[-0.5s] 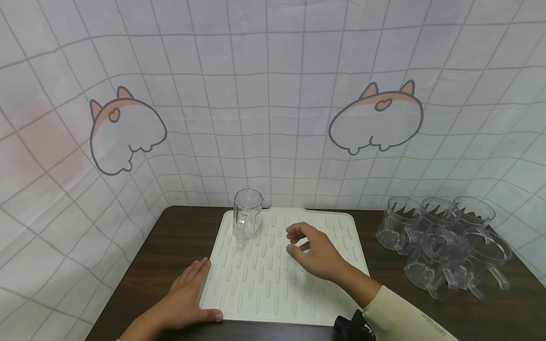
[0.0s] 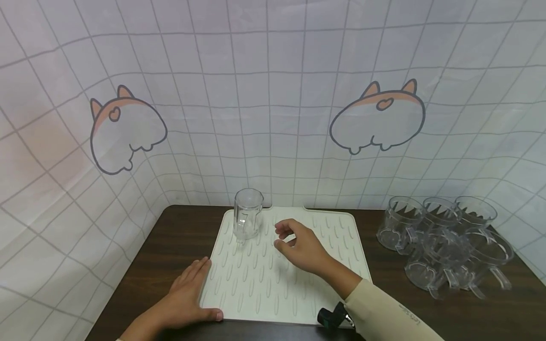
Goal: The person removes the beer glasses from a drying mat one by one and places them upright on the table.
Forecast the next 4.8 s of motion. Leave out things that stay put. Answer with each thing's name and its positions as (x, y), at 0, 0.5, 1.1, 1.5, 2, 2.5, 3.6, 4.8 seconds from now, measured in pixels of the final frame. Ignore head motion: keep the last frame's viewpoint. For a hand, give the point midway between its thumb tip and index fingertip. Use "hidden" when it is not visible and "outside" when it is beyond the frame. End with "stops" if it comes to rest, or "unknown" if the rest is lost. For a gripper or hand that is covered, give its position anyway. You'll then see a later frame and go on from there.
clear beer glass with handle: (248, 213) (248, 213) (248, 213) (248, 213) (249, 212) (253, 214) (277, 229) (303, 240)
right hand: (275, 231) (262, 231) (248, 231) (242, 231) (245, 228) (250, 229) (277, 247) (306, 266)

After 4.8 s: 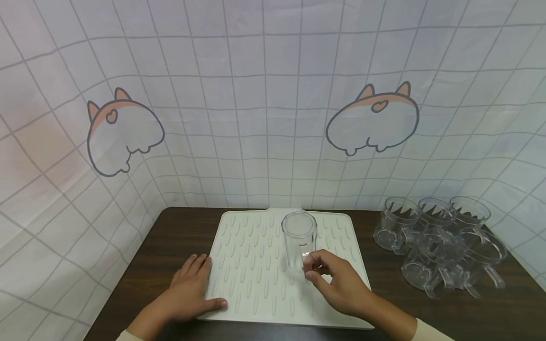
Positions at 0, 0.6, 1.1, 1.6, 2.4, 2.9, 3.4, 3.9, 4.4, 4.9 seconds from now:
left hand: (222, 274) (244, 252) (264, 247) (278, 238) (283, 235) (279, 238) (277, 240) (278, 243) (282, 248) (286, 254)
right hand: (303, 267) (311, 267) (310, 266) (307, 267) (305, 267) (313, 256) (321, 251) (320, 256) (316, 261) (305, 267)

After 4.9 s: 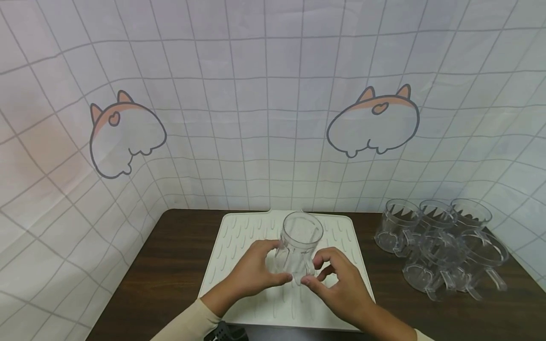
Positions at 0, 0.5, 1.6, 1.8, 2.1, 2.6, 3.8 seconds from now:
clear beer glass with handle: (298, 244) (295, 245) (323, 244) (335, 244) (353, 245) (374, 245) hidden
left hand: (287, 256) (290, 257) (284, 258) (278, 259) (271, 261) (262, 263) unknown
right hand: (306, 269) (299, 272) (329, 271) (342, 271) (359, 273) (380, 273) unknown

